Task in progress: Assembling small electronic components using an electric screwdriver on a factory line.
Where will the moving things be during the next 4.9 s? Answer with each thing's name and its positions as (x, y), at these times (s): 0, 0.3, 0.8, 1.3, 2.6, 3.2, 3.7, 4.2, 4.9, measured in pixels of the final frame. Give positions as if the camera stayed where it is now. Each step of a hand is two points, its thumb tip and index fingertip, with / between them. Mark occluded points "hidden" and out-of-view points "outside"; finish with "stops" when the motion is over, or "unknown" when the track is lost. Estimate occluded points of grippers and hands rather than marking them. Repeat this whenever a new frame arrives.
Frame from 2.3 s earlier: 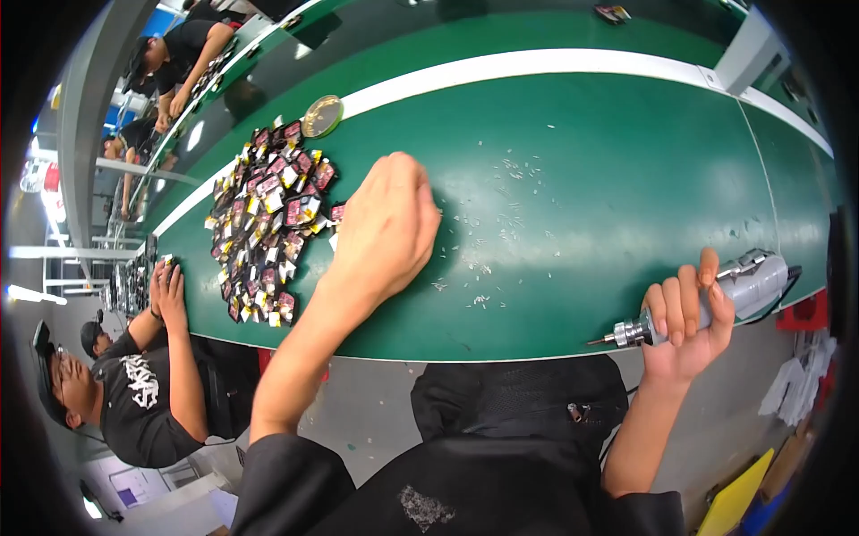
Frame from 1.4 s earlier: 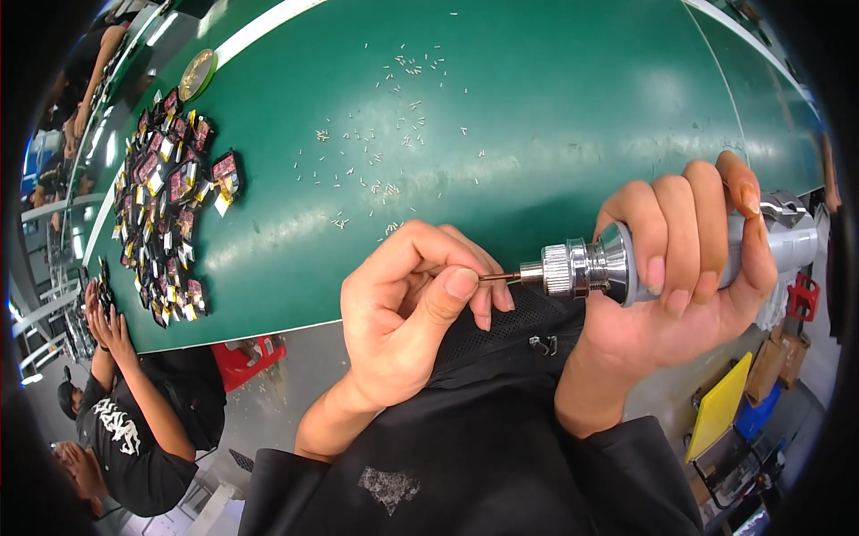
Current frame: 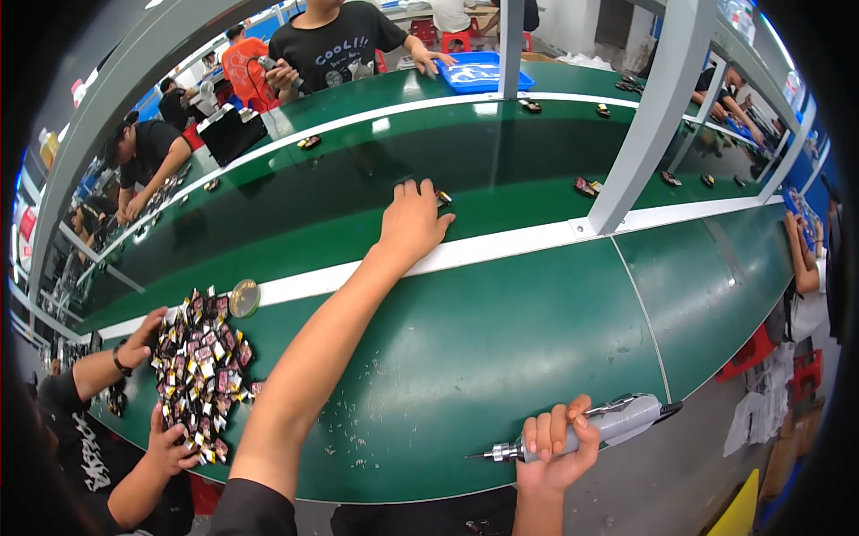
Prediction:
grey electric screwdriver: (591, 430) (596, 433) (577, 469) (534, 499) (554, 463) (601, 464) (571, 443) (564, 445) (562, 448)
small black and pink electronic module: (438, 198) (452, 213) (490, 431) (497, 449) (499, 474) (502, 471) hidden hidden hidden
tiny silver screw: (470, 457) (471, 463) (463, 500) (426, 524) hidden hidden hidden hidden hidden
left hand: (443, 213)/(430, 184) (455, 222)/(449, 205) (470, 445)/(500, 426) (468, 451)/(488, 438) (454, 481)/(481, 462) (475, 490)/(472, 469) (179, 373)/(170, 358) (315, 399)/(315, 387) (346, 433)/(335, 436)
right hand: (585, 417)/(579, 417) (583, 420)/(575, 421) (582, 455)/(574, 458) (524, 489)/(513, 489) (584, 447)/(574, 454) (577, 452)/(578, 451) (574, 424)/(570, 422) (572, 427)/(564, 427) (575, 425)/(563, 426)

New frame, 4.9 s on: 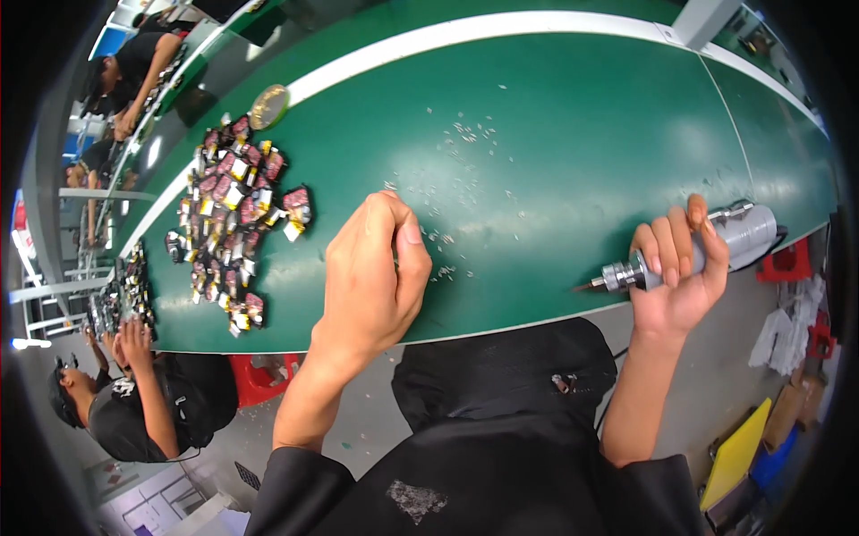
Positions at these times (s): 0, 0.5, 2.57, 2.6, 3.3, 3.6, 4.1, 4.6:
grey electric screwdriver: (701, 251) (678, 301) (685, 311) (679, 318) (746, 271) (731, 258) (728, 274) (720, 260)
small black and pink electronic module: hidden hidden (668, 223) (663, 241) (643, 265) (634, 262) (628, 260) (627, 265)
tiny silver screw: hidden (523, 306) (559, 348) (554, 349) (642, 269) (634, 262) hidden hidden
left hand: (419, 229)/(405, 233) (511, 293)/(518, 308) (594, 253)/(614, 229) (592, 271)/(615, 246) (576, 299)/(606, 266) (573, 304)/(603, 268) (573, 300)/(604, 266) (567, 306)/(605, 271)
right hand: (713, 221)/(703, 219) (747, 275)/(729, 264) (671, 306)/(659, 308) (664, 310)/(652, 310) (785, 251)/(771, 242) (764, 237)/(751, 231) (767, 262)/(755, 255) (760, 240)/(746, 247)

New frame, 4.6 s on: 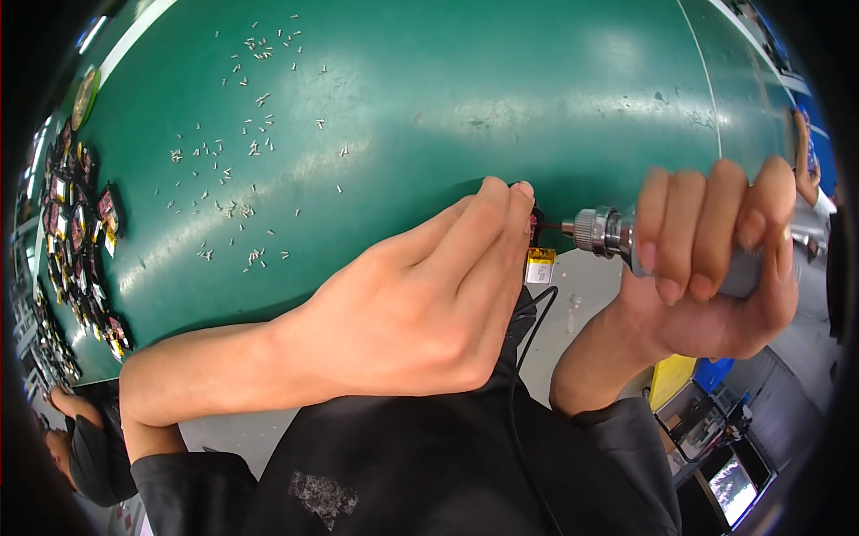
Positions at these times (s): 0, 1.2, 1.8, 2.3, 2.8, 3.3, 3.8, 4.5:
grey electric screwdriver: (711, 245) (643, 166) (647, 191) (654, 205) (658, 321) (653, 352) (680, 278) (680, 193)
tiny silver screw: hidden hidden hidden (173, 132) (371, 339) (388, 321) (456, 279) (472, 215)
left hand: (446, 272)/(503, 221) (54, 284)/(32, 272) (172, 148)/(159, 145) (164, 156)/(162, 143) (348, 332)/(371, 324) (374, 319)/(376, 320) (431, 279)/(427, 282) unknown
right hand: (788, 241)/(759, 236) (660, 127)/(643, 118) (672, 154)/(664, 150) (676, 170)/(669, 168) (783, 299)/(776, 280) (781, 335)/(776, 316) (776, 264)/(768, 246) (671, 165)/(654, 160)

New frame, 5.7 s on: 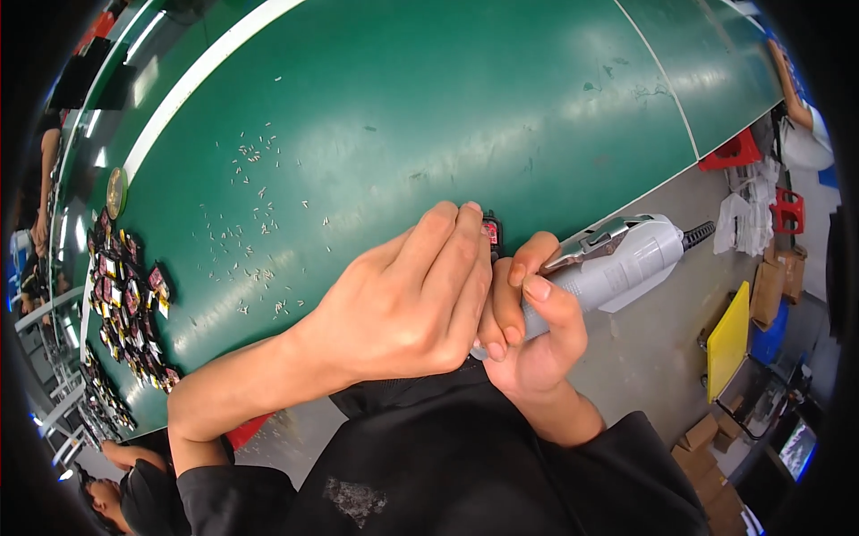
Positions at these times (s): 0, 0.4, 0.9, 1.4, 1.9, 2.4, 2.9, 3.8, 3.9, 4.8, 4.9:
grey electric screwdriver: (584, 279) (674, 269) (642, 208) (633, 197) (610, 189) (680, 205) (571, 187) (575, 178) (576, 178) (576, 173) (576, 171)
small black and pink electronic module: (490, 234) (479, 249) (473, 240) (465, 243) (464, 244) (193, 320) hidden hidden hidden hidden hidden
small black and pink electronic module: hidden hidden hidden hidden hidden hidden hidden (103, 253) (104, 253) (98, 340) (94, 349)
left hand: (439, 269)/(470, 228) (447, 286)/(465, 242) (444, 284)/(461, 244) (440, 289)/(464, 242) (442, 287)/(465, 237) (259, 302)/(225, 276) (100, 273)/(88, 261) (111, 232)/(112, 240) (110, 234)/(111, 242) (96, 332)/(94, 341) (98, 337)/(89, 341)
right hand: (537, 276)/(524, 274) (726, 252)/(704, 243) (714, 175)/(678, 160) (704, 151)/(673, 140) (624, 146)/(604, 163) (716, 179)/(701, 165) (582, 150)/(571, 149) (577, 133)/(571, 139) stops

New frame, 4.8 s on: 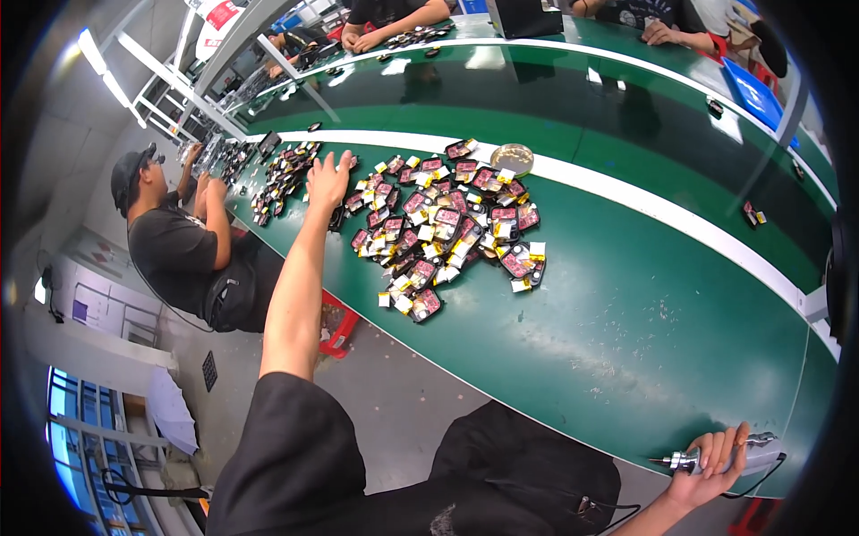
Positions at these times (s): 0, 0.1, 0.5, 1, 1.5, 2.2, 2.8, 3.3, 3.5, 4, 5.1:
pile of small electronic modules: (440, 225) (440, 225) (437, 230) (443, 226) (447, 228) (458, 226) (463, 229) (456, 231) (453, 230) (454, 232) (428, 222)
left hand: (351, 158)/(332, 154) (357, 165)/(340, 152) (450, 225)/(449, 186) (369, 183)/(362, 165) (309, 158)/(305, 150) (337, 204)/(342, 184) (399, 165)/(395, 145) (465, 166)/(472, 143) (442, 174)/(446, 153) (523, 231)/(534, 189) (496, 244)/(502, 205)

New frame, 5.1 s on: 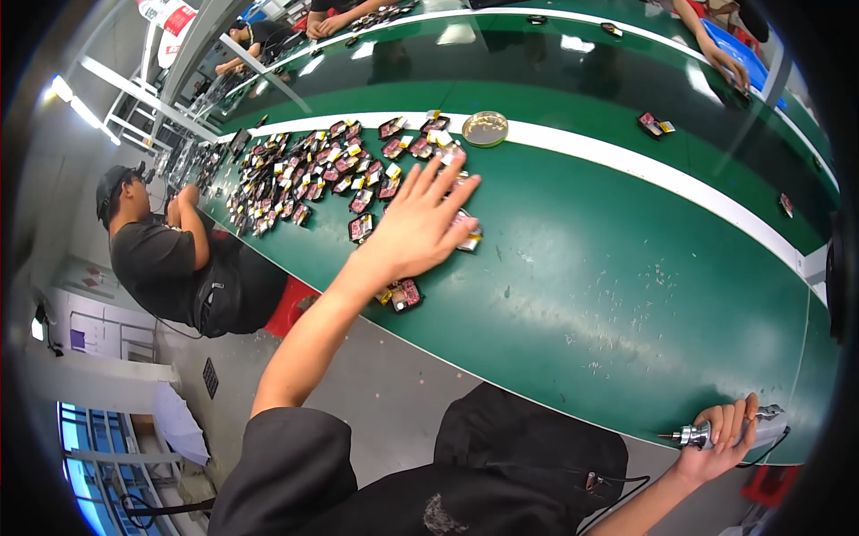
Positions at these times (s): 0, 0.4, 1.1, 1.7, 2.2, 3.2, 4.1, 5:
grey electric screwdriver: (733, 429) (734, 430) (731, 427) (731, 438) (732, 431) (710, 444) (722, 436) (705, 414)
small black and pink electronic module: (654, 125) (654, 125) (654, 125) (654, 125) (654, 125) (654, 125) (654, 125) (558, 271)
pile of small electronic modules: (396, 201) (354, 193) (318, 193) (344, 183) stops
left hand: (470, 217)/(473, 176) (406, 245)/(400, 190) (301, 223)/(289, 189) (298, 228)/(289, 201) (542, 276)/(558, 265) (607, 409)/(602, 417) (621, 416)/(617, 414) (509, 299)/(532, 262)
right hand: (752, 416)/(749, 416) (754, 415)/(750, 416) (754, 413)/(752, 412) (756, 422)/(753, 420) (755, 420)/(751, 417) (757, 436)/(755, 429) (747, 423)/(742, 421) (729, 398)/(726, 394)

